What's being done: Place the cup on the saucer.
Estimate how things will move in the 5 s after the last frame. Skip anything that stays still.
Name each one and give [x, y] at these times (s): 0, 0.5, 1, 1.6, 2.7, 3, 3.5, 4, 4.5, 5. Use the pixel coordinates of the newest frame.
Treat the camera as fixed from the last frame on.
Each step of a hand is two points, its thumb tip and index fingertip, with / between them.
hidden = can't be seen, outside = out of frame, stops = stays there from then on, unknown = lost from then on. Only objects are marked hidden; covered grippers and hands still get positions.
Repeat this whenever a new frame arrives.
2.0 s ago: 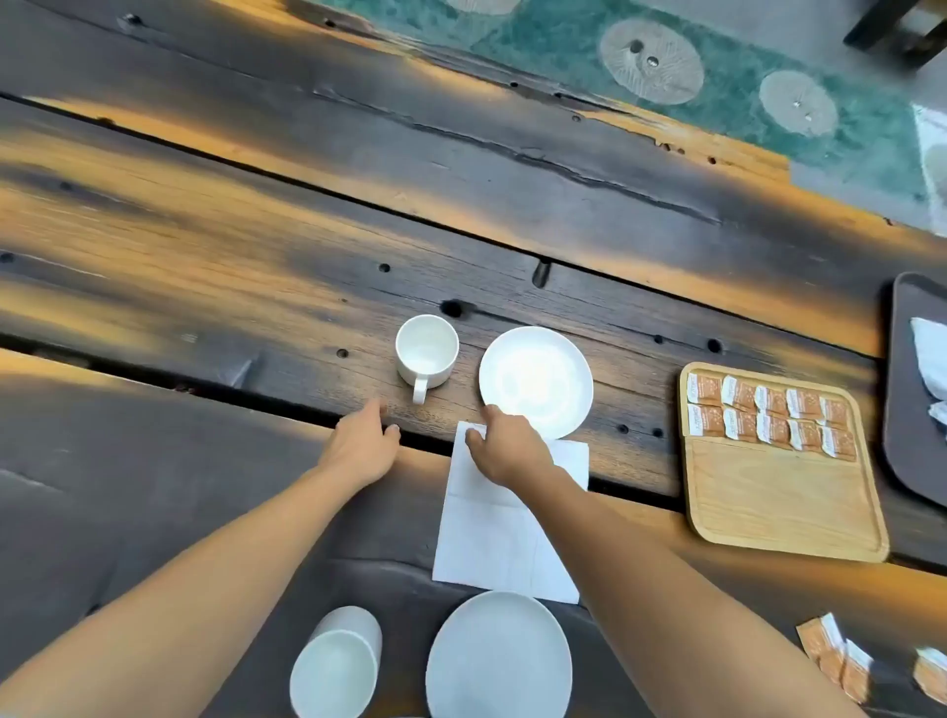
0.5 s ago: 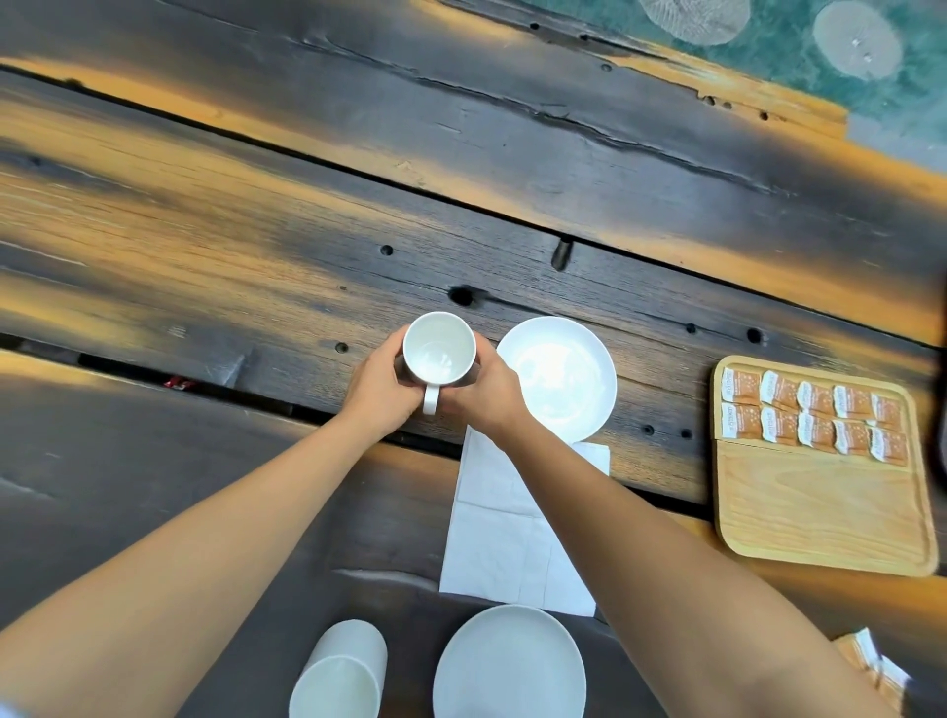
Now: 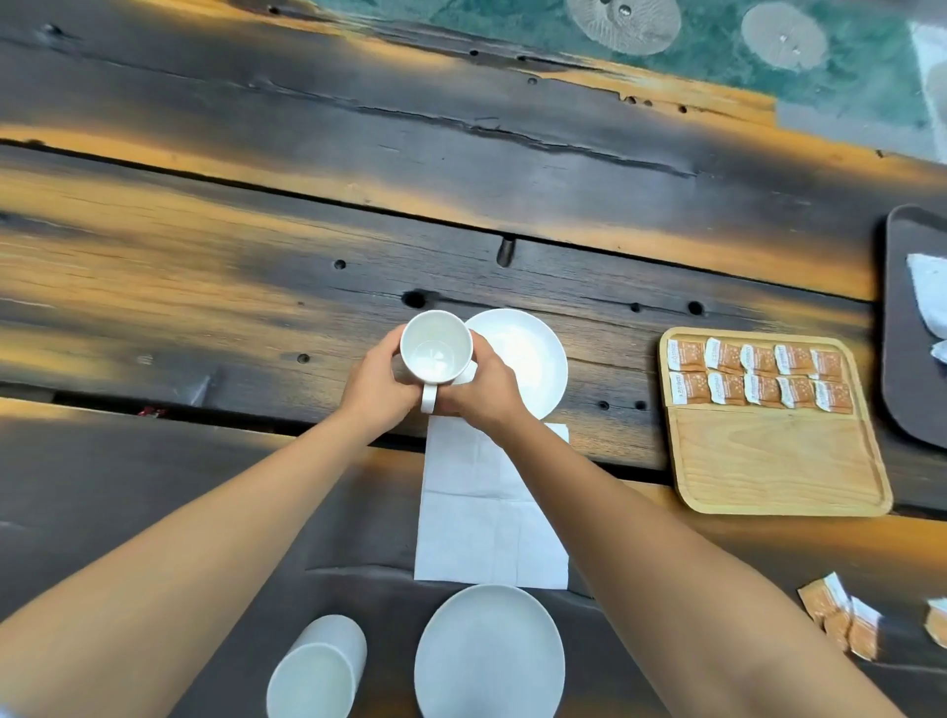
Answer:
white cup: [436, 351] [506, 359] [519, 355] stops
left hand: [429, 386]/[424, 326] [495, 400]/[501, 338] [505, 390]/[508, 337] [507, 384]/[504, 334] [480, 482]/[469, 435] [488, 604]/[478, 554] outside outside outside/[259, 676] outside/[292, 643]
right hand: [424, 397]/[447, 333] [497, 400]/[514, 343] [513, 393]/[528, 340] [513, 389]/[526, 341] [534, 483]/[546, 431] [534, 596]/[537, 530] outside/[485, 673] outside outside/[364, 653] outside/[321, 652]

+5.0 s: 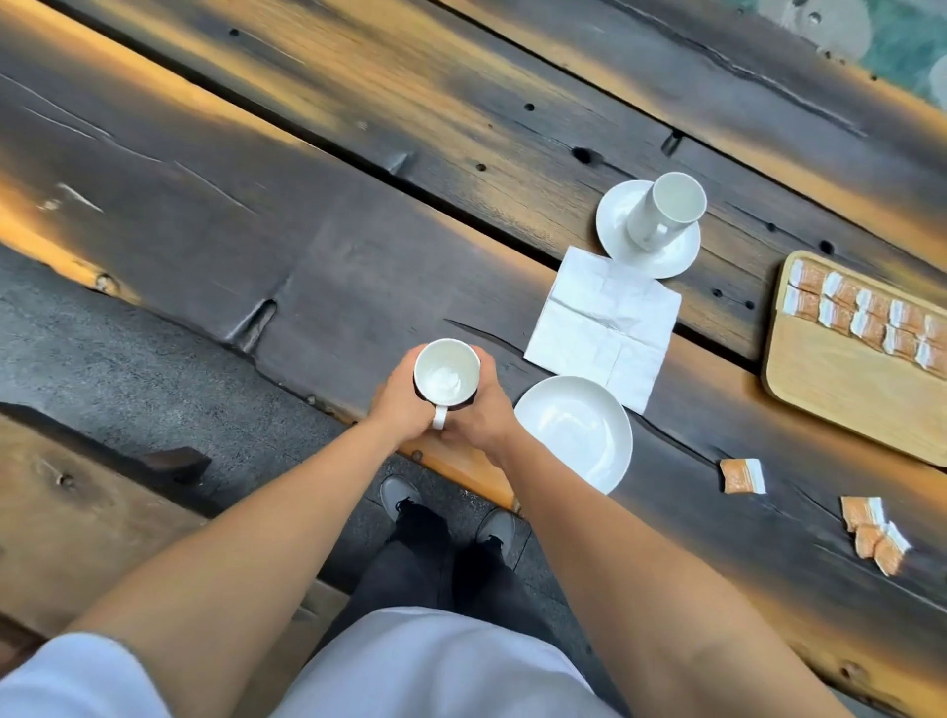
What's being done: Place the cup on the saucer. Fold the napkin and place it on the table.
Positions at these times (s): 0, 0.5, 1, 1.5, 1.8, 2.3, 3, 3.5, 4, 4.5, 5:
white cup: [447, 375] [499, 367] [625, 397] [606, 420] [592, 428] [585, 433] stops
left hand: [443, 405]/[435, 347] [489, 400]/[489, 337] [606, 428]/[621, 366] [597, 450]/[611, 394] [581, 458]/[598, 399] [567, 458]/[582, 403] [550, 451]/[561, 394] [574, 378]/[585, 376] [577, 306]/[578, 301] [566, 272]/[559, 263] [579, 270]/[574, 268]
right hand: [428, 424]/[459, 354] [483, 420]/[507, 357] [608, 444]/[643, 374] [586, 467]/[623, 398] [564, 472]/[608, 406] [555, 477]/[600, 412] [601, 483]/[624, 415] [668, 430]/[665, 402] [666, 344]/[669, 337] [669, 331]/[670, 331] [667, 328]/[670, 325]

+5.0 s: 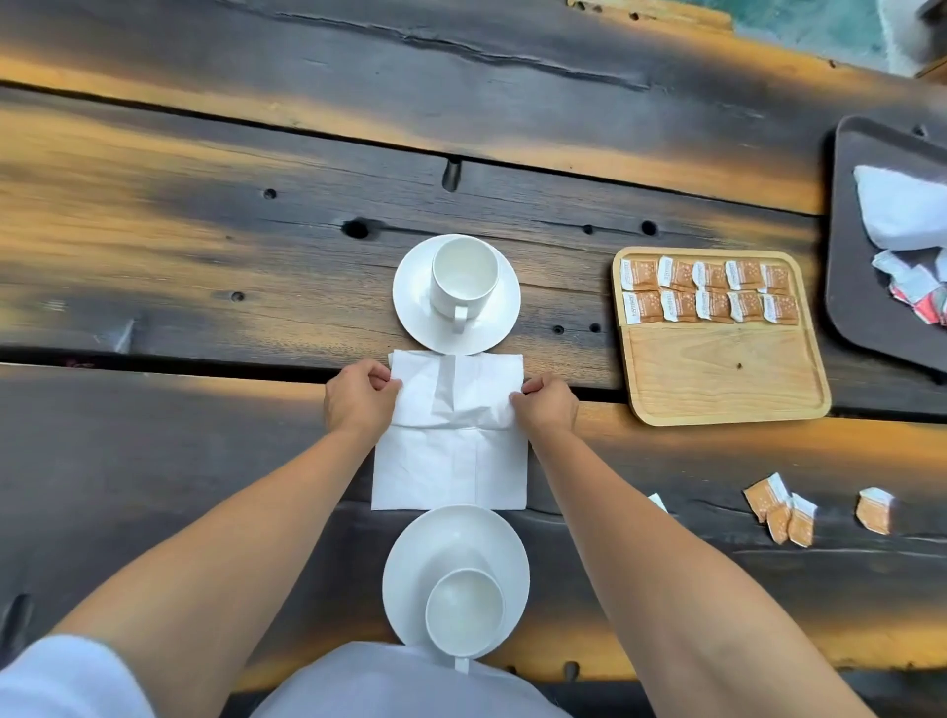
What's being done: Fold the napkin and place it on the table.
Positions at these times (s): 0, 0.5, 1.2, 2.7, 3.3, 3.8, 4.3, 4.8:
white paper napkin: [451, 428] [454, 427] [455, 422] [454, 448] [450, 446] [456, 446] [456, 450] [434, 446]
left hand: [398, 378]/[391, 379] [389, 372]/[388, 376] [382, 387]/[387, 383] [368, 442]/[386, 450] [357, 435]/[383, 433] [415, 449]/[410, 423] [422, 461]/[420, 426] [421, 459]/[419, 423]
right hand: [520, 396]/[522, 392] [530, 394]/[523, 385] [537, 408]/[541, 404] [544, 467]/[519, 455] [529, 460]/[512, 459] [513, 433]/[515, 405] [518, 433]/[513, 431] [468, 416]/[476, 417]

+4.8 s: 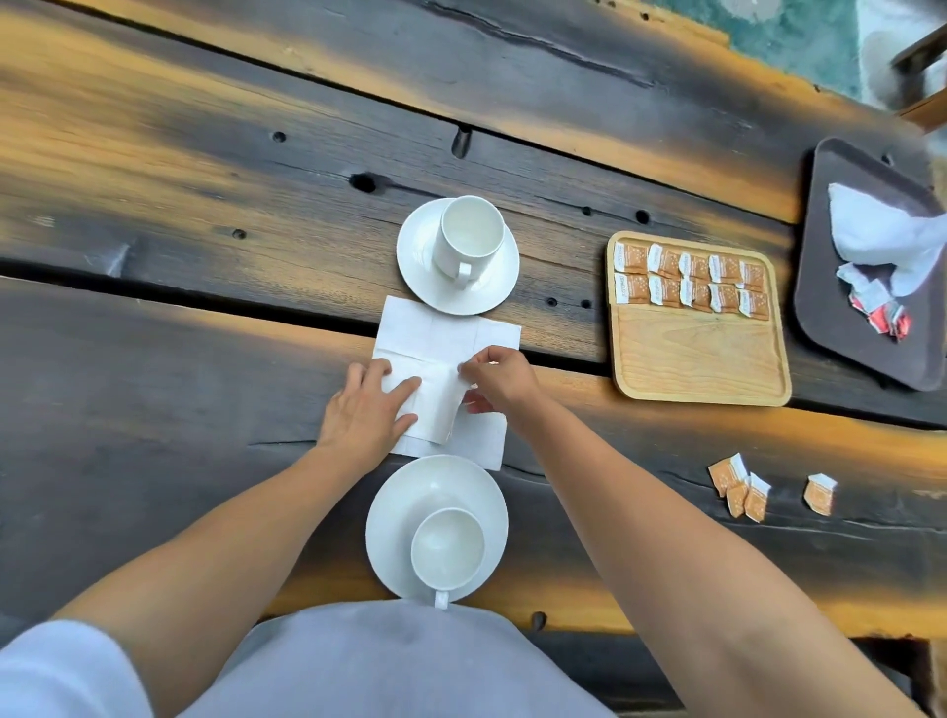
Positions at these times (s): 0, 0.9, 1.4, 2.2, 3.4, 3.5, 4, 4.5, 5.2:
white paper napkin: [426, 400] [390, 389] [388, 394] [405, 394] [419, 384] [431, 380] [516, 352] [542, 308] [553, 290]
left hand: [413, 410]/[412, 376] [329, 403]/[315, 362] [328, 402]/[313, 359] [376, 370]/[372, 354] [408, 343]/[409, 361] [421, 339]/[422, 355] [506, 344]/[506, 343] [529, 318]/[514, 322] [542, 303]/[530, 306]
right hand: [463, 371]/[472, 371] [402, 351]/[407, 353] [381, 350]/[387, 363] [429, 379]/[441, 361] [445, 352]/[453, 350] [458, 359]/[463, 352] [531, 372]/[530, 359] [556, 321]/[557, 317] [566, 313]/[573, 320]

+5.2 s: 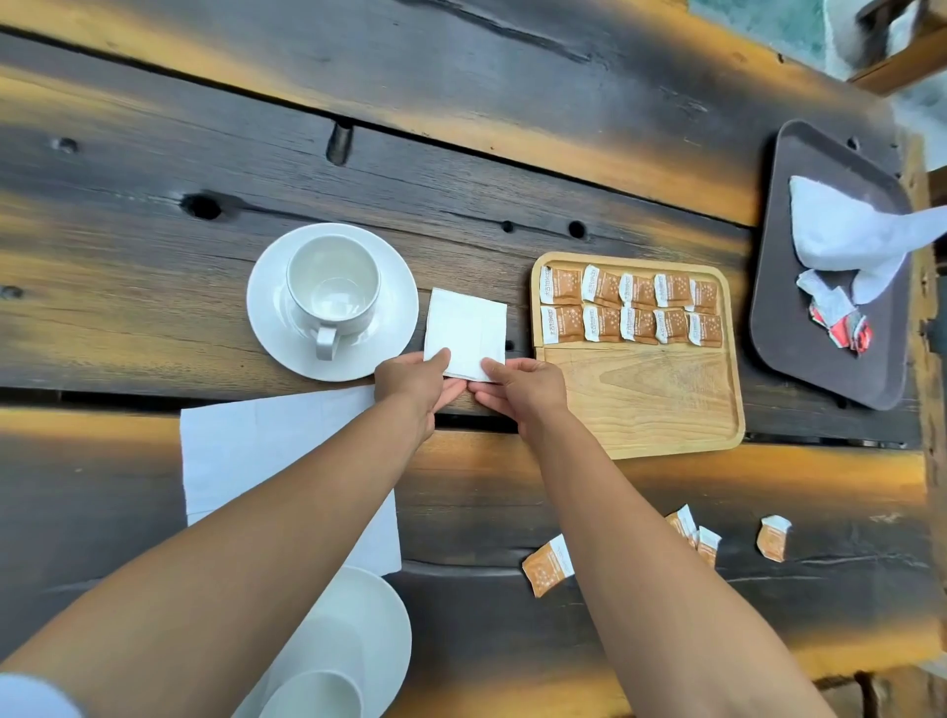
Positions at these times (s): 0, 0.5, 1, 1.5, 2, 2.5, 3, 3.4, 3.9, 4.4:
white paper napkin: [275, 466] [275, 466] [275, 466] [297, 493] [296, 492] [313, 486] [319, 506] [324, 494] [325, 484] [327, 480]
left hand: [450, 353]/[437, 355] [432, 379]/[421, 380] [299, 444]/[288, 437] [209, 437]/[171, 414] [221, 430]/[212, 429] [230, 432]/[218, 435] [216, 500]/[229, 509] [210, 522]/[232, 532] [213, 528]/[246, 513] [232, 501]/[252, 481]
right hand: [481, 363]/[494, 366] [490, 369]/[511, 383] [395, 429]/[409, 429] [373, 425]/[383, 413] [375, 428]/[374, 415] [418, 434]/[419, 437] [425, 478]/[413, 479] [421, 496]/[410, 504] [424, 494]/[408, 497] [411, 478]/[412, 465]

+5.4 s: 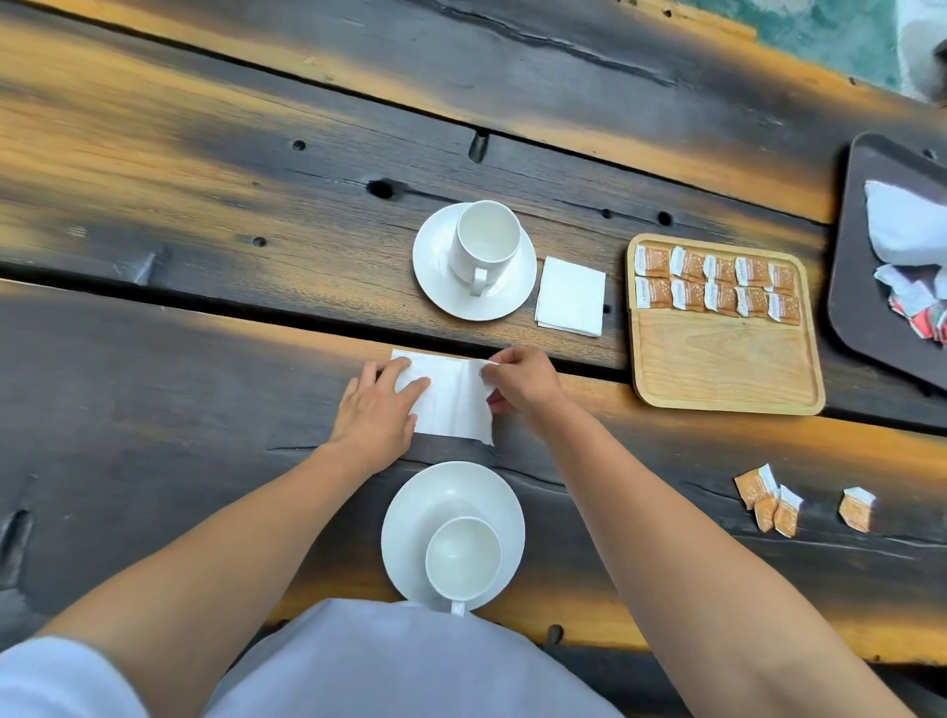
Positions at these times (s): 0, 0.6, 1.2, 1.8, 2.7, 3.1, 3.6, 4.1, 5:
white paper napkin: [445, 397] [418, 393] [422, 397] [423, 396] [418, 392] [422, 392] [430, 393] [429, 391] [420, 487]
left hand: [413, 410]/[422, 373] [359, 388]/[378, 369] [386, 392]/[383, 382] [391, 401]/[386, 387] [390, 388]/[381, 390] [392, 386]/[386, 391] [391, 388]/[386, 394] [389, 383]/[378, 382] [397, 452]/[400, 457]
right hand: [487, 373]/[490, 372] [429, 354]/[442, 351] [440, 364]/[434, 349] [435, 362]/[436, 364] [418, 406]/[422, 355] [411, 421]/[426, 365] [458, 378]/[474, 336] [456, 355]/[460, 355] [456, 510]/[462, 495]

